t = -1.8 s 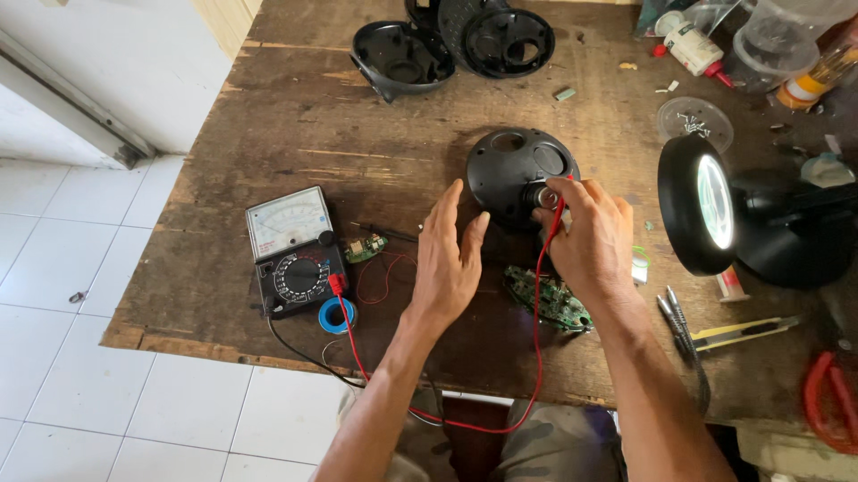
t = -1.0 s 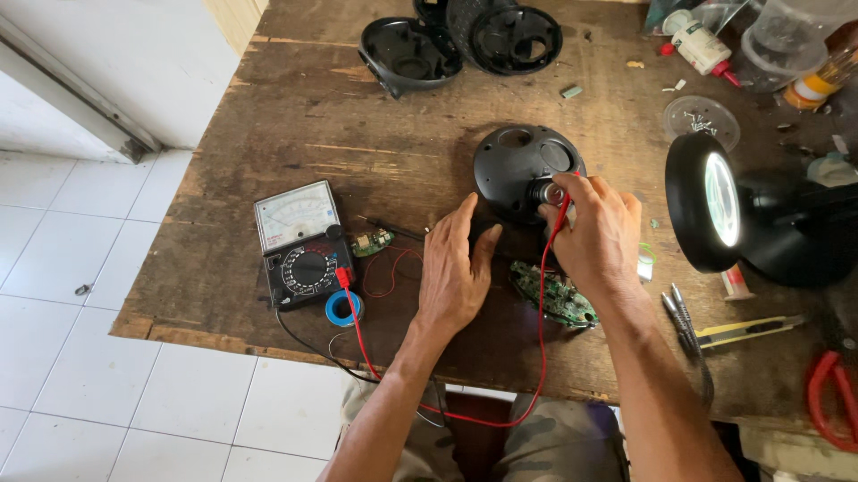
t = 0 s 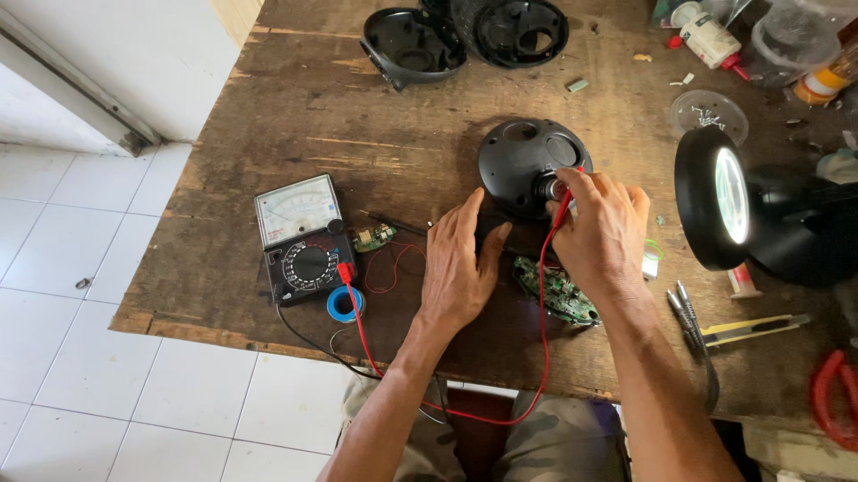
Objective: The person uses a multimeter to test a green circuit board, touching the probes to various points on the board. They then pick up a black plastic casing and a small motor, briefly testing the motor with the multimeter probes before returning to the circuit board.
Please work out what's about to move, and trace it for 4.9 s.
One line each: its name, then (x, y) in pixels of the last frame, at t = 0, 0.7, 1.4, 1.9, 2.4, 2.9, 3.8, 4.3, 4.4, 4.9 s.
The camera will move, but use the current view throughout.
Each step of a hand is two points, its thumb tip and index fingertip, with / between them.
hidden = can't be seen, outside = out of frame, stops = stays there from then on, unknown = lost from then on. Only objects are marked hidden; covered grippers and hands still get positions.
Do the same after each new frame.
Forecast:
red multimeter probe: (567, 199) (576, 192) (648, 341) (650, 355) (635, 349) (625, 350) (615, 346) (612, 341) (611, 341) (641, 314)
left hand: (507, 230)/(480, 190) (506, 225)/(481, 189) (507, 235)/(484, 196) (514, 279)/(511, 245) (526, 290)/(515, 258) (530, 294)/(517, 260) (536, 303)/(522, 259) stops
right hand: (549, 209)/(561, 173) (548, 203)/(570, 166) (622, 337)/(646, 309) (630, 347)/(649, 325) (618, 339)/(632, 317) (609, 336)/(622, 318) (597, 337)/(611, 317) (584, 334)/(607, 312) (585, 333)/(607, 311) (611, 302)/(609, 279)

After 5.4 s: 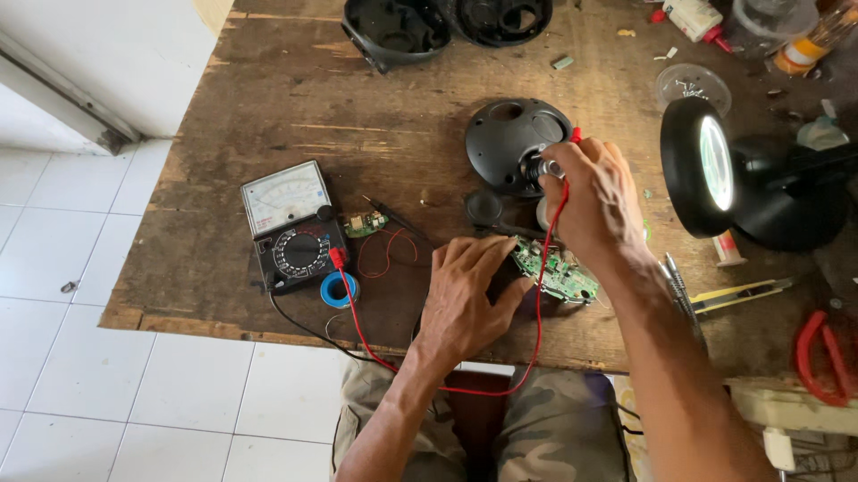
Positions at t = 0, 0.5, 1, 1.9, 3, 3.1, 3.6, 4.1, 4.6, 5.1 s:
green circuit board: (554, 272) (557, 288) (560, 294) (557, 298) (556, 304) stops
red multimeter probe: (570, 163) (593, 199) (597, 201) (654, 322) (632, 338) (631, 339) (629, 339) stops
small round speaker driver (motor) with silver magnet: (542, 167) (563, 214) stops
left hand: (528, 277)/(516, 239) (533, 291)/(519, 264) (536, 303)/(517, 277) (539, 310)/(519, 273) (536, 318)/(514, 291) (534, 317)/(514, 292) (537, 320)/(513, 292) (532, 321)/(512, 293) (540, 325)/(519, 275) (537, 327)/(521, 274)
right hand: (548, 178)/(545, 156) (570, 216)/(564, 195) (569, 217)/(565, 197) (624, 319)/(626, 293) (613, 323)/(611, 305) (611, 324)/(611, 305) (611, 325)/(608, 307) (587, 337)/(602, 310) stops

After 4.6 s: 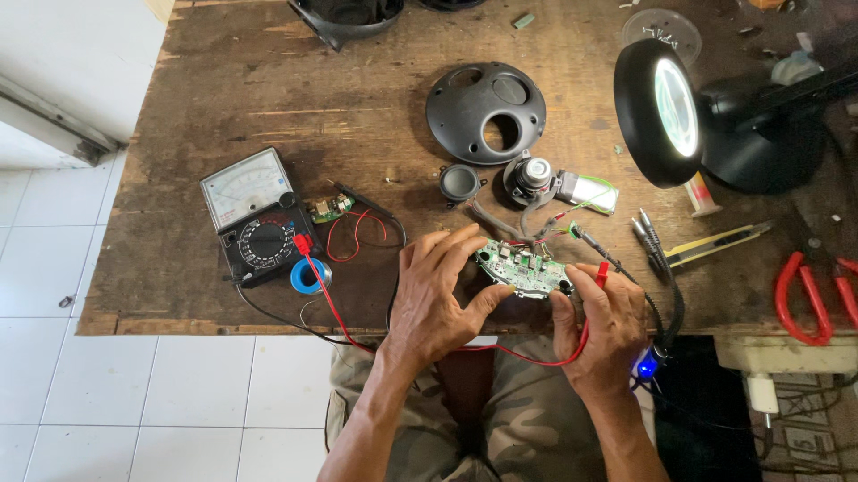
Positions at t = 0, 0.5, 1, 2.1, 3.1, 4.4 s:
left hand: (511, 291)/(486, 243) (508, 293)/(488, 241) (509, 299)/(488, 239) (510, 295)/(485, 233) (510, 295)/(485, 234) (495, 274)/(480, 227)

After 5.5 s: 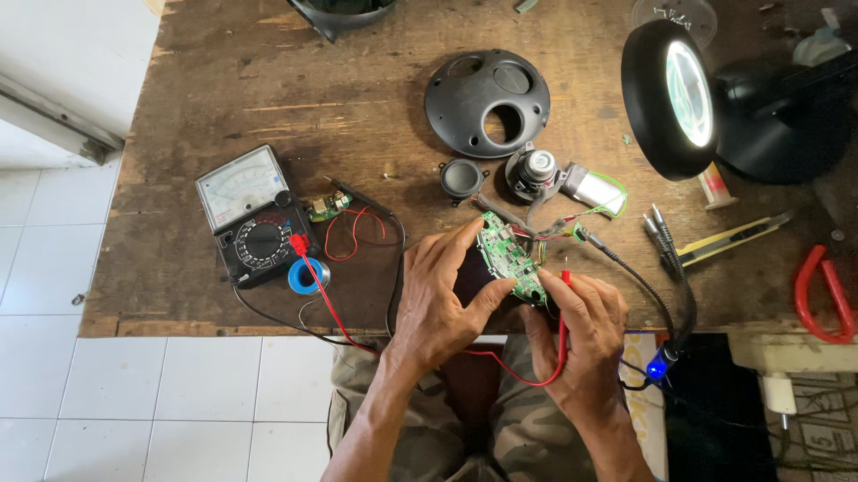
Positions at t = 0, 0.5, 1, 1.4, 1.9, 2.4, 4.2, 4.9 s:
green circuit board: (511, 260) (512, 251) (524, 257) (526, 256) (525, 250) stops
red multimeter probe: (564, 308) (567, 296) (609, 298) (719, 202) (708, 212) (755, 261) hidden hidden
black magnifying desk lamp: (670, 99) (670, 99) (670, 99) (665, 88) (677, 112) (697, 160) stops
right hand: (528, 309)/(543, 276) (538, 297)/(546, 267) (579, 290)/(582, 262) (720, 163)/(693, 177) (709, 179)/(709, 184) (747, 222)/(747, 209) unknown

